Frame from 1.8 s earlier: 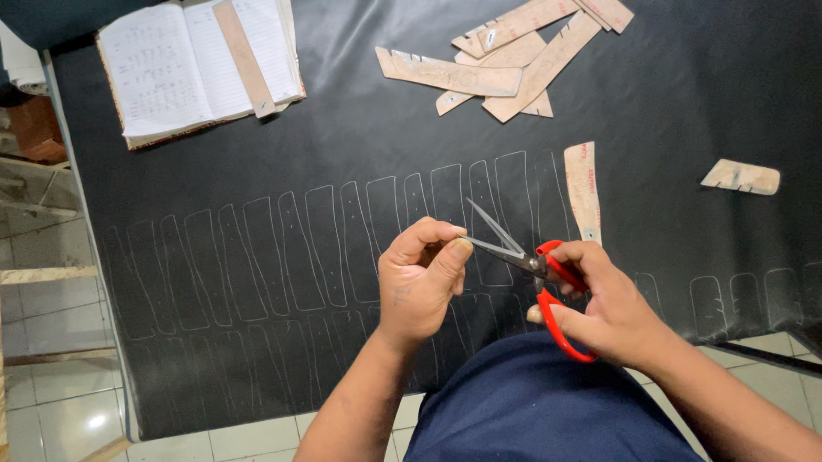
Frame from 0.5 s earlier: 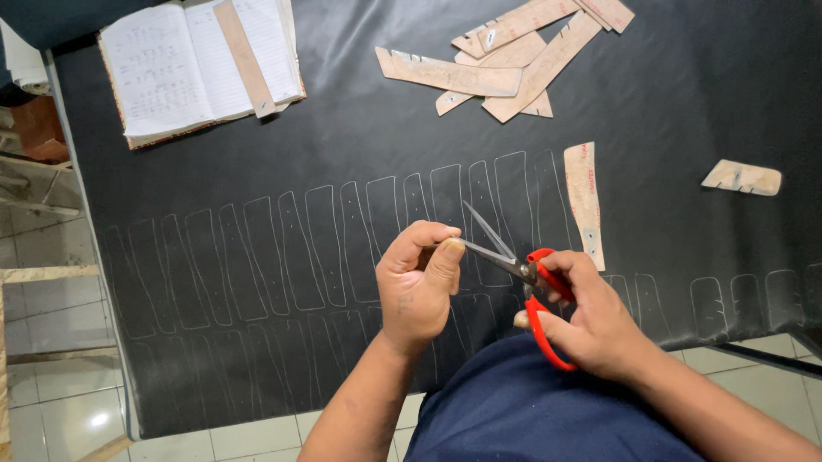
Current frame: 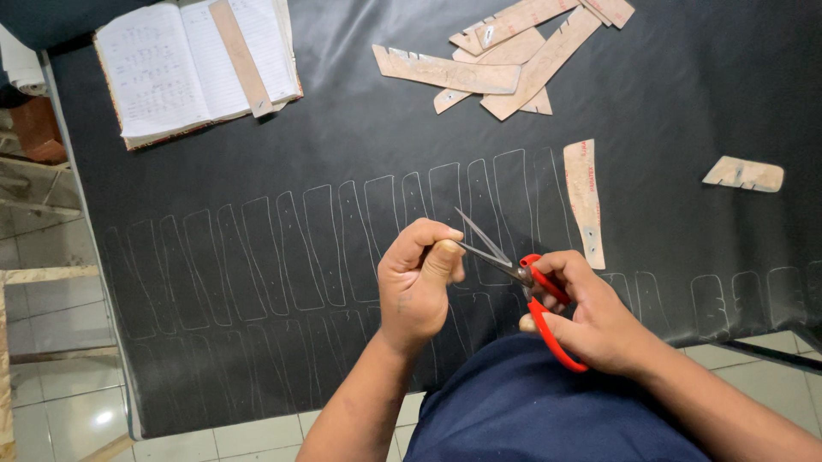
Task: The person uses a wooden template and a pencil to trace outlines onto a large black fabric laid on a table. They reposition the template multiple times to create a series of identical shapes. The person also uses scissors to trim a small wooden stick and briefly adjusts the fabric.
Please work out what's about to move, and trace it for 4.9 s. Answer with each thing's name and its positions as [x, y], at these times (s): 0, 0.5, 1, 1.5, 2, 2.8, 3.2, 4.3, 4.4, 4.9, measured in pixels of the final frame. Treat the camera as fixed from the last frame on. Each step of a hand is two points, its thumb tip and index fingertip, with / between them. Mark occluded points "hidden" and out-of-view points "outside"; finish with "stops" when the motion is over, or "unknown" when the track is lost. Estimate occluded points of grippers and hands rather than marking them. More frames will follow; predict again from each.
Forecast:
red-handled scissors: [523, 276] [529, 290] [528, 289] [520, 284] [515, 259] [445, 101] stops
thin yellow marking pencil: hidden hidden hidden hidden hidden [482, 242] [532, 248] [615, 152] stops
long tapered wooden template: [584, 203] [584, 203] [584, 203] [584, 203] [584, 203] [584, 203] [584, 203] [599, 194] stops
left hand: [454, 245]/[459, 238] [462, 249]/[462, 245] [459, 254]/[456, 250] [451, 244]/[455, 237] [440, 236]/[448, 228] [443, 232]/[434, 232] [482, 244]/[478, 251] [593, 260]/[595, 219] stops
right hand: [527, 327]/[532, 277] [540, 335]/[528, 289] [539, 338]/[529, 293] [523, 327]/[518, 285] [515, 306]/[522, 257] [461, 122]/[462, 85] [518, 252]/[493, 242] [610, 153]/[606, 149] stops

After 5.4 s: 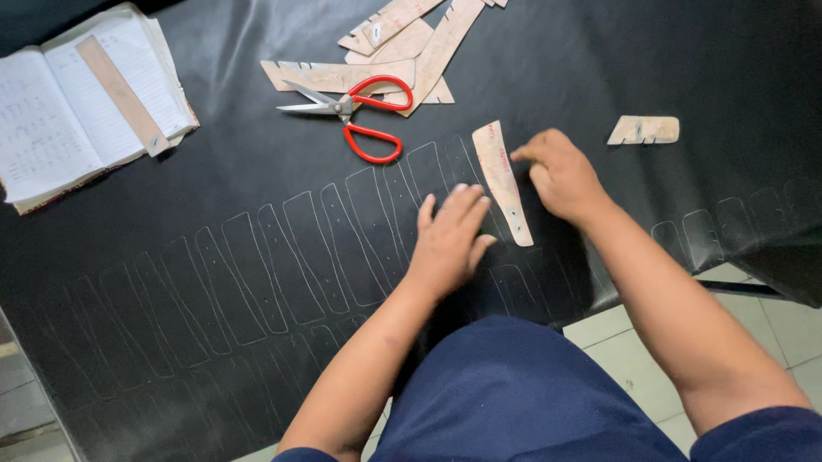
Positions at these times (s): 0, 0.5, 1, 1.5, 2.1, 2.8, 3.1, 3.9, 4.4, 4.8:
thin yellow marking pencil: [524, 157] [541, 182] [567, 178] [528, 221] [495, 167] [506, 122] [521, 127] [561, 254] [552, 252] [554, 259]
left hand: [489, 242]/[483, 199] [483, 239]/[472, 203] [528, 245]/[537, 221] [546, 253]/[519, 219] [532, 245]/[528, 242] [514, 236]/[518, 205] [522, 245]/[519, 206] [524, 249]/[517, 203] [500, 216]/[514, 204] [522, 240]/[516, 203]
right hand: [532, 168]/[516, 153] [534, 217]/[520, 169] [563, 176]/[549, 177] [529, 215]/[526, 211] [496, 163]/[495, 157] [503, 120]/[502, 115] [522, 128]/[521, 121] [568, 260]/[564, 253] [553, 259]/[552, 252] [555, 264]/[556, 258]

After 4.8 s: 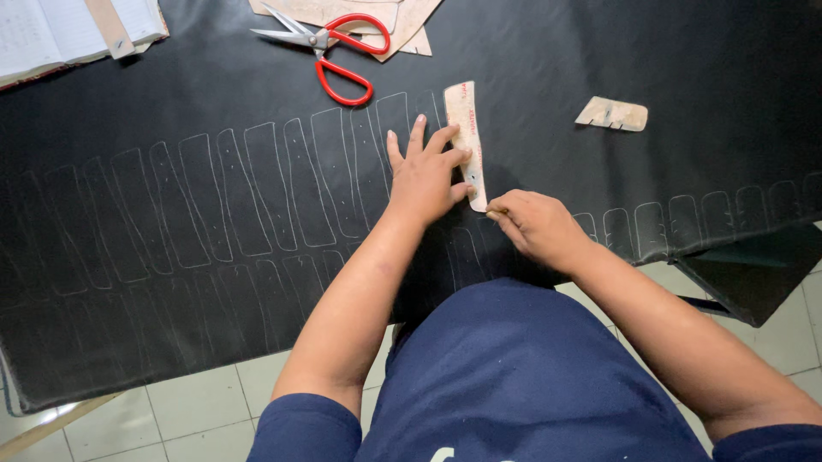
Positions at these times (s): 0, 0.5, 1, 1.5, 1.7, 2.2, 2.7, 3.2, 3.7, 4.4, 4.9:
thin yellow marking pencil: [492, 212] [485, 208] [478, 182] [489, 176] [495, 180] [518, 180] [529, 173] [539, 166] [548, 161] hidden hidden
long tapered wooden template: [467, 145] [467, 144] [468, 145] [468, 145] [469, 146] [472, 144] [450, 132] [558, 198] [518, 140] stops
small notched wooden template: [613, 115] [613, 115] [613, 115] [613, 115] [613, 115] [613, 115] [682, 73] stops
left hand: [469, 195]/[468, 158] [453, 167]/[468, 157] [442, 166]/[466, 155] [461, 178]/[467, 157] [462, 179]/[467, 158] [483, 178]/[467, 155] [419, 182]/[404, 160] [510, 183]/[516, 165] [510, 196]/[503, 155] [508, 200]/[501, 162] [507, 199]/[502, 163]
right hand: [491, 217]/[493, 211] [482, 207]/[484, 201] [473, 184]/[476, 178] [489, 178]/[489, 173] [494, 187]/[492, 181] [520, 177]/[517, 173] [649, 87]/[646, 66] [569, 198]/[559, 206] [526, 167]/[533, 152] [539, 186]/[527, 159] [538, 186]/[528, 161]

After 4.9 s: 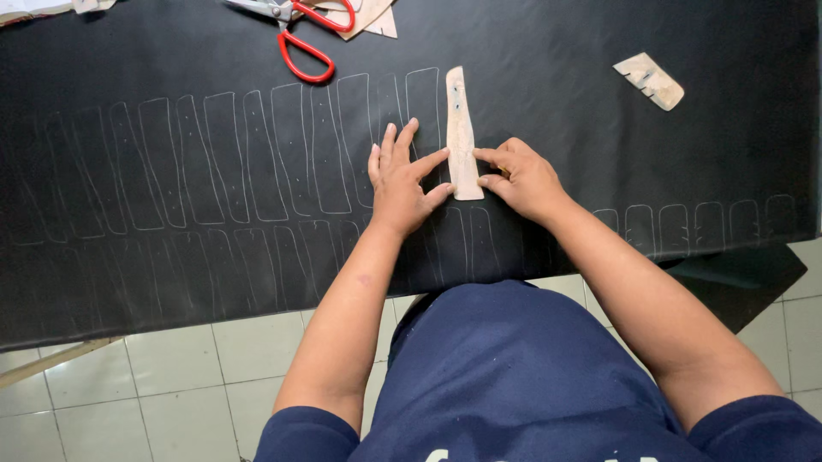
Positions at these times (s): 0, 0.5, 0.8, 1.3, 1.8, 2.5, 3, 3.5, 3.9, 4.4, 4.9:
thin yellow marking pencil: hidden hidden hidden hidden [444, 144] [445, 58] [459, 52] [475, 139] [490, 196] [480, 202] [456, 189]
left hand: [450, 191]/[447, 154] [451, 192]/[447, 153] [451, 191]/[446, 154] [457, 190]/[461, 176] [482, 186]/[473, 181] [469, 167]/[464, 167] [461, 175]/[458, 147] [457, 191]/[456, 149] [458, 192]/[455, 140] [457, 185]/[457, 144] [435, 153]/[453, 144]
right hand: [483, 181]/[475, 154] [483, 181]/[475, 153] [482, 181]/[475, 153] [481, 159]/[469, 148] [437, 145]/[442, 144] [435, 52]/[439, 49] [452, 46]/[455, 41] [474, 142]/[479, 137] [491, 199]/[491, 195] [481, 208]/[481, 203] [456, 194]/[456, 188]

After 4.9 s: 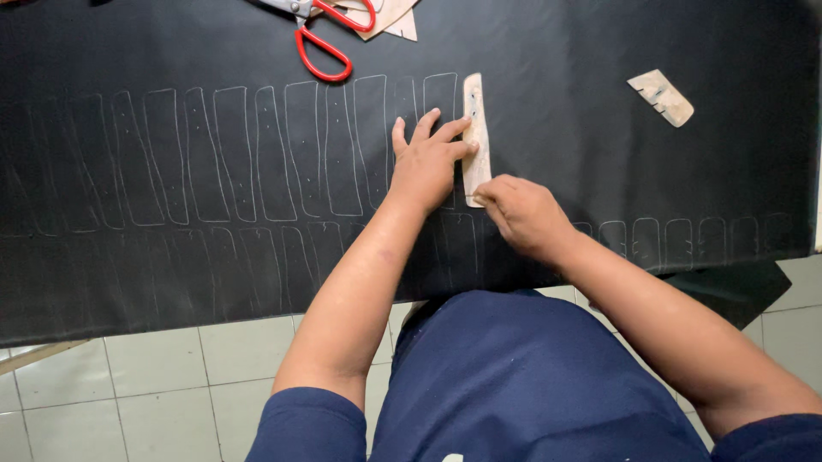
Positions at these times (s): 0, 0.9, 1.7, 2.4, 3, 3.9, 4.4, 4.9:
thin yellow marking pencil: [480, 196] [502, 104] [497, 89] [484, 186] [488, 204] [493, 230] [487, 227] [460, 155]
long tapered wooden template: [477, 141] [478, 142] [477, 141] [476, 141] [490, 145] [501, 135] stops
left hand: [455, 159]/[474, 151] [471, 176]/[474, 143] [469, 172]/[473, 135] [442, 156]/[445, 121] [250, 174]/[220, 153] [276, 183]/[259, 146] stops
right hand: [480, 201]/[480, 195] [496, 97]/[490, 99] [489, 88]/[485, 87] [474, 197]/[472, 168] [497, 203]/[504, 177] [487, 222]/[483, 213] [480, 217]/[478, 211] [450, 146]/[449, 139]

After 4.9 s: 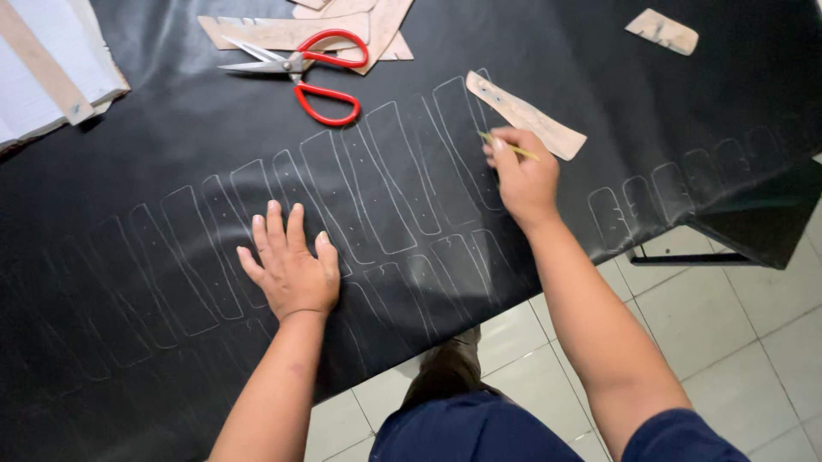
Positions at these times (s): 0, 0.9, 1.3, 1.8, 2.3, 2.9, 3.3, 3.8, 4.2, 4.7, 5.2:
thin yellow marking pencil: [511, 146] [487, 110] [494, 230] [492, 237] [415, 126] [398, 122] [424, 242] [420, 257] [377, 190] [319, 146] [350, 165]
left hand: [324, 239]/[294, 205] [320, 239]/[292, 208] [321, 241]/[293, 208] [322, 243]/[293, 211] [319, 242]/[289, 210] [316, 241]/[286, 209] [318, 242]/[287, 210] [317, 242]/[287, 211] [314, 242]/[285, 209] stops
right hand: [499, 140]/[494, 134] [474, 99]/[468, 99] [478, 226]/[475, 220] [478, 233]/[478, 229] [398, 121]/[397, 118] [381, 118]/[382, 117] [410, 242]/[410, 239] [406, 257]/[406, 254] [358, 190]/[358, 186] [298, 143]/[301, 140] [328, 164]/[331, 162]

